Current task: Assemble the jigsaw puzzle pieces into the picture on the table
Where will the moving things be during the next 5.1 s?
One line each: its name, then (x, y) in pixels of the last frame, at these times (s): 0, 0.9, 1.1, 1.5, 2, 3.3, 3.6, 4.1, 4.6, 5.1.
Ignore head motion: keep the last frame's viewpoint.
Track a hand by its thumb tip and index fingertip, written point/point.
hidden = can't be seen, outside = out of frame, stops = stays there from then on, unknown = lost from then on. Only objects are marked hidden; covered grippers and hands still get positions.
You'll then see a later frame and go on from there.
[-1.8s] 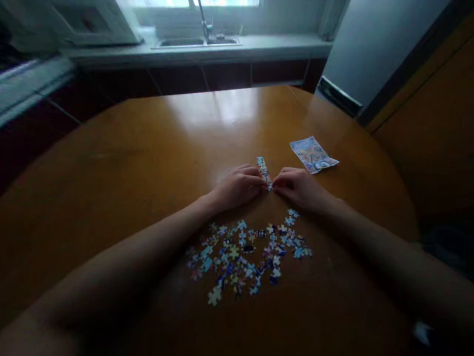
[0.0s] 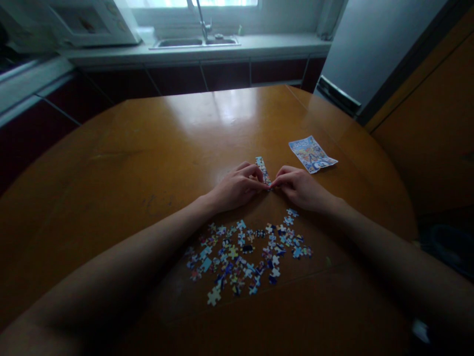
pink and purple puzzle piece: (267, 254) (265, 256) (265, 256) (265, 257) (275, 189) (269, 193) (272, 190) stops
right hand: (277, 186)/(270, 192) (266, 254)/(269, 259) (269, 251)/(268, 255) (270, 256)/(276, 263) (275, 190)/(275, 188) (272, 197)/(272, 198) (276, 195)/(275, 197) (273, 195)/(273, 201) (274, 195)/(272, 200) (279, 188)/(277, 192)

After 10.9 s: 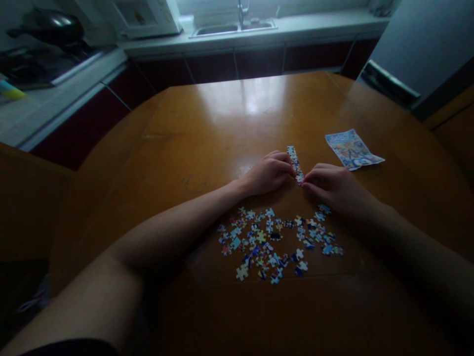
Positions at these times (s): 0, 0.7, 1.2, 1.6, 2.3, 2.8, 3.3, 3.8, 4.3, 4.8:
right hand: (304, 186)/(305, 189) (300, 194)/(295, 198) (304, 187)/(300, 191) (318, 169)/(317, 175) (316, 174)/(315, 180) (316, 174)/(315, 180) (316, 175)/(316, 181) (315, 175)/(315, 181) stops

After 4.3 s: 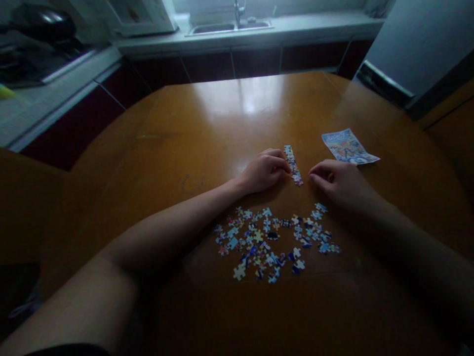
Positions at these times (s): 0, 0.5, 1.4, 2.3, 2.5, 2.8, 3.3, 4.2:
left hand: (280, 170)/(290, 176) (280, 169)/(290, 176) (286, 175)/(295, 179) (288, 176)/(299, 179) (289, 176)/(298, 180) (288, 176)/(299, 180) (286, 173)/(296, 177) (286, 173)/(295, 178)
right hand: (310, 176)/(309, 179) (309, 176)/(308, 180) (309, 181)/(298, 183) (309, 181)/(299, 183) (309, 182)/(299, 183) (310, 180)/(300, 182) (302, 187)/(294, 187) (240, 274)/(239, 272)

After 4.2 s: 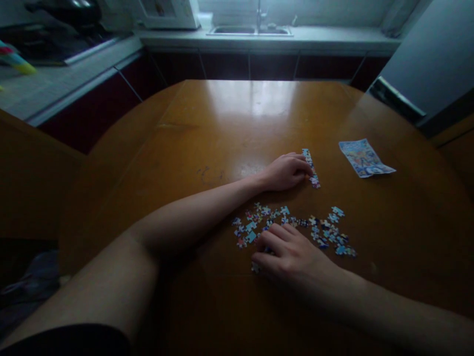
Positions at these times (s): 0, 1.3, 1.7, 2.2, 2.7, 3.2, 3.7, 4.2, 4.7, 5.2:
dark blue and purple puzzle piece: hidden (301, 255) (301, 255) (301, 255) (309, 227) (317, 203) (323, 182) (313, 186) (315, 188) (316, 191)
left hand: (304, 175)/(313, 180) (304, 174)/(313, 179) (304, 174)/(313, 179) (303, 173)/(312, 179) (302, 173)/(312, 178) (301, 173)/(310, 178) (303, 174)/(311, 177) (307, 179)/(315, 185) (308, 183)/(317, 189) (308, 183)/(317, 189)
right hand: (258, 266)/(257, 264) (335, 180)/(330, 183) (339, 181)/(333, 183) (343, 183)/(340, 185) (297, 254)/(297, 258) (299, 254)/(292, 257) (326, 183)/(320, 185) (316, 185)/(311, 187) (319, 186)/(315, 189) (316, 191)/(316, 190)

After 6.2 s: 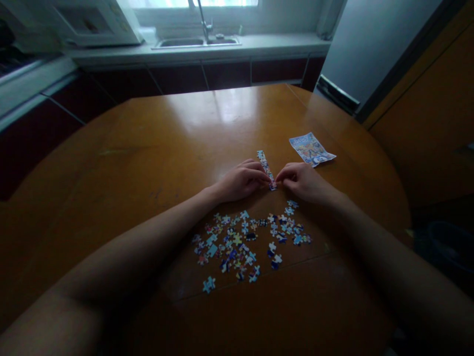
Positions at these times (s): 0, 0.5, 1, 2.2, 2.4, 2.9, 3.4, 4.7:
left hand: (263, 182)/(274, 185) (266, 183)/(276, 185) (266, 183)/(274, 187) (265, 183)/(275, 187) (265, 183)/(275, 187) (257, 176)/(270, 177) (257, 174)/(265, 177) (251, 173)/(254, 181)
right hand: (282, 182)/(274, 187) (275, 188)/(278, 188) (275, 187)/(277, 189) (282, 184)/(274, 191) (282, 184)/(274, 191) (289, 180)/(282, 183) (287, 188)/(285, 192) (286, 184)/(282, 188)

